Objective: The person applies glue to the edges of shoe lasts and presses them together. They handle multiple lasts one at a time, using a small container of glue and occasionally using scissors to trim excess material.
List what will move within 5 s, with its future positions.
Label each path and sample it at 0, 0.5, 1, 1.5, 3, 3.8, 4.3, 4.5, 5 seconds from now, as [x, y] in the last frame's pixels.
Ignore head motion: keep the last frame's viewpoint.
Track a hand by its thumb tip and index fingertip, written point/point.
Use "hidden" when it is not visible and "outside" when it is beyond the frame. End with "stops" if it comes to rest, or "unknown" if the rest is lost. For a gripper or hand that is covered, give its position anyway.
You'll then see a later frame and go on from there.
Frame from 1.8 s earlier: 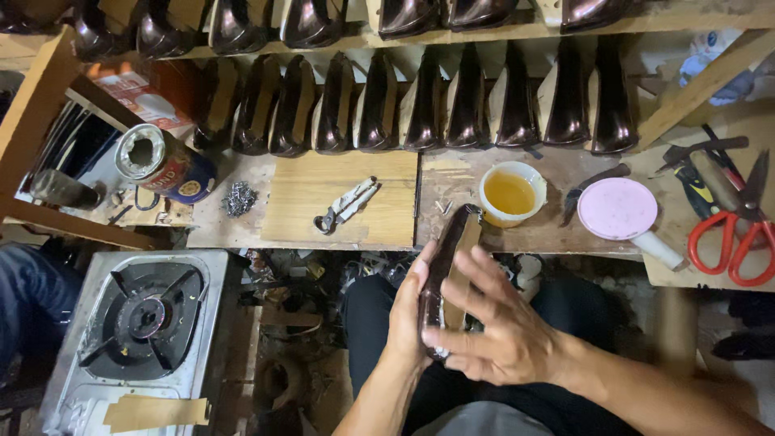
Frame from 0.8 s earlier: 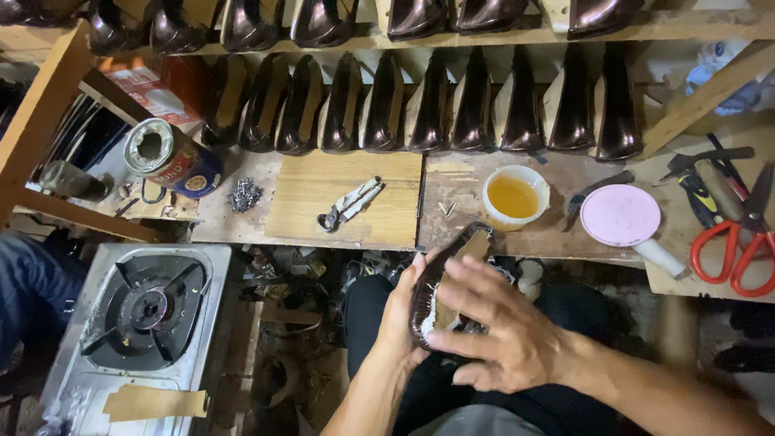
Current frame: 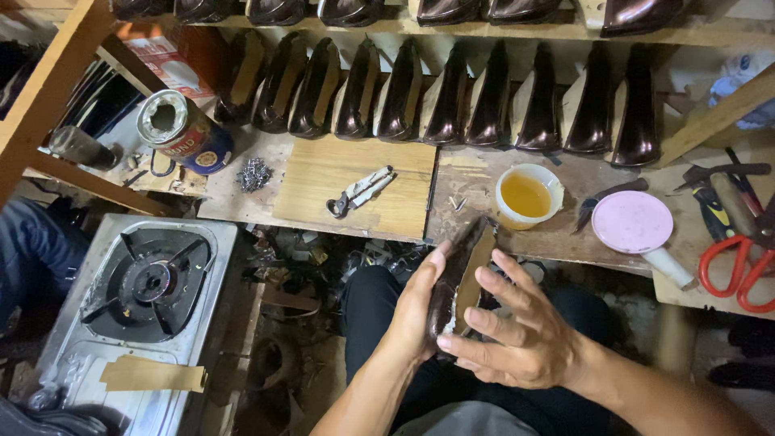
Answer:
shoe last with glossy dark brown upper: [461, 286] [444, 271] [452, 273] [442, 286] [456, 289] [465, 317] [461, 314] stops
left hand: [434, 254]/[458, 241] [424, 261]/[425, 227] [420, 278]/[429, 231] [416, 294]/[416, 238] [426, 280]/[436, 240] [432, 326]/[451, 270] [437, 325]/[447, 270] [437, 326]/[445, 269] [432, 320]/[441, 266]
right hand: [459, 369]/[444, 352] [463, 366]/[446, 346] [473, 324]/[461, 303] [508, 230]/[528, 201] [457, 363]/[438, 342] [500, 275]/[490, 255] [501, 271]/[496, 246] [497, 273]/[490, 249] [503, 262]/[498, 234]

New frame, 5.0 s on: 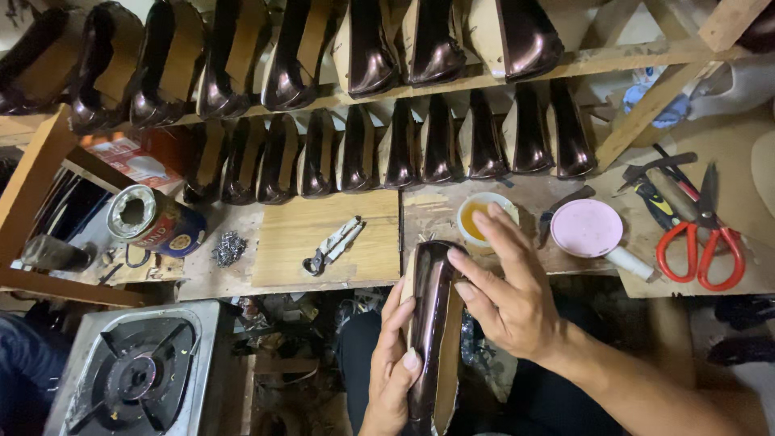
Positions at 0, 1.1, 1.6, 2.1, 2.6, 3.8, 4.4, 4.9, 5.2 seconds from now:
shoe last with glossy dark brown upper: [434, 339] [434, 343] [420, 312] [433, 305] [437, 311] [440, 320] [445, 338] [422, 348] [415, 346]
left hand: [411, 352]/[413, 297] [357, 330]/[429, 309] [387, 331]/[399, 284] [408, 323]/[408, 281] [413, 313]/[423, 280] [411, 316]/[436, 284] [410, 366]/[425, 302] [378, 375]/[409, 309] [374, 379]/[400, 313]
right hand: [464, 283]/[454, 257] [488, 266]/[472, 232] [479, 237]/[489, 245] [444, 352]/[425, 323] [448, 396]/[420, 384] [458, 407]/[438, 395] [465, 355]/[442, 334] [469, 244]/[481, 214] [480, 236]/[494, 231]

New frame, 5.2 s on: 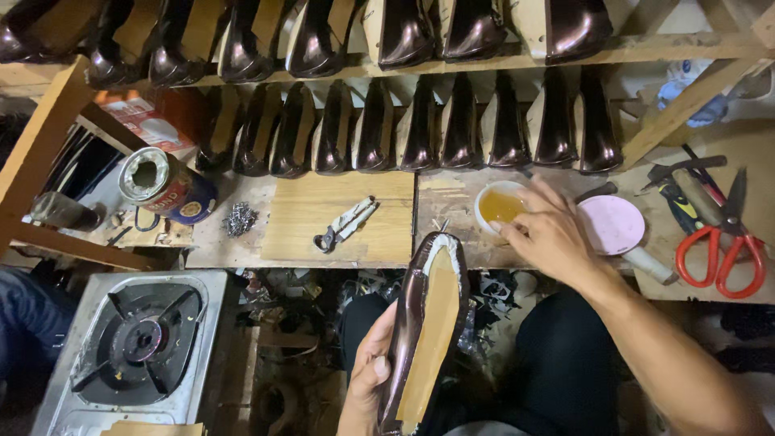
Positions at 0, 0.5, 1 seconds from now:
left hand: [384, 362]/[410, 299] [403, 348]/[422, 292] [392, 337]/[410, 283]
right hand: [496, 228]/[510, 224] [469, 326]/[443, 313] [460, 322]/[441, 299]

